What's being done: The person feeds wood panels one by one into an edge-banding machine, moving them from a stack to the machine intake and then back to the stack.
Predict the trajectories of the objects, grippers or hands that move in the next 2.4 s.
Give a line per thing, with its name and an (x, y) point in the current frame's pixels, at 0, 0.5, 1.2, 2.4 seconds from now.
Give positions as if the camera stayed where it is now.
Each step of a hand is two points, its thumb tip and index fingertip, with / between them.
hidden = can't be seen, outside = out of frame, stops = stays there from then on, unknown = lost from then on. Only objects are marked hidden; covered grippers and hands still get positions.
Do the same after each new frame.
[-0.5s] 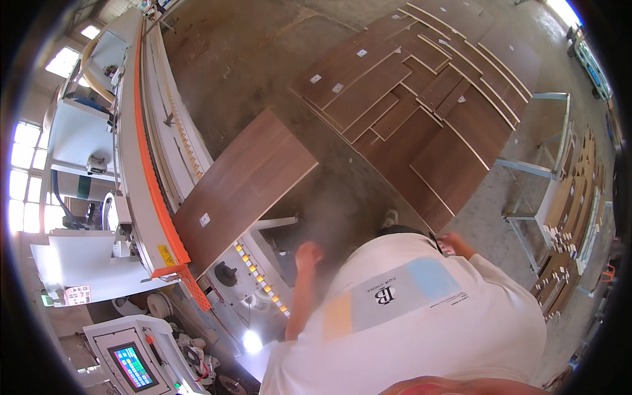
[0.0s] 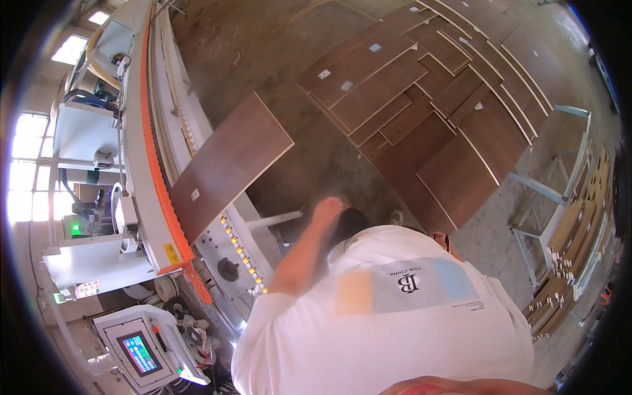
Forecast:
left hand: (339, 205)/(339, 203) (339, 127)/(335, 117) (336, 128)/(333, 109) (354, 125)/(349, 103)
right hand: (428, 237)/(428, 238) (418, 248)/(419, 250) (399, 227)/(400, 230) (395, 241)/(397, 243)

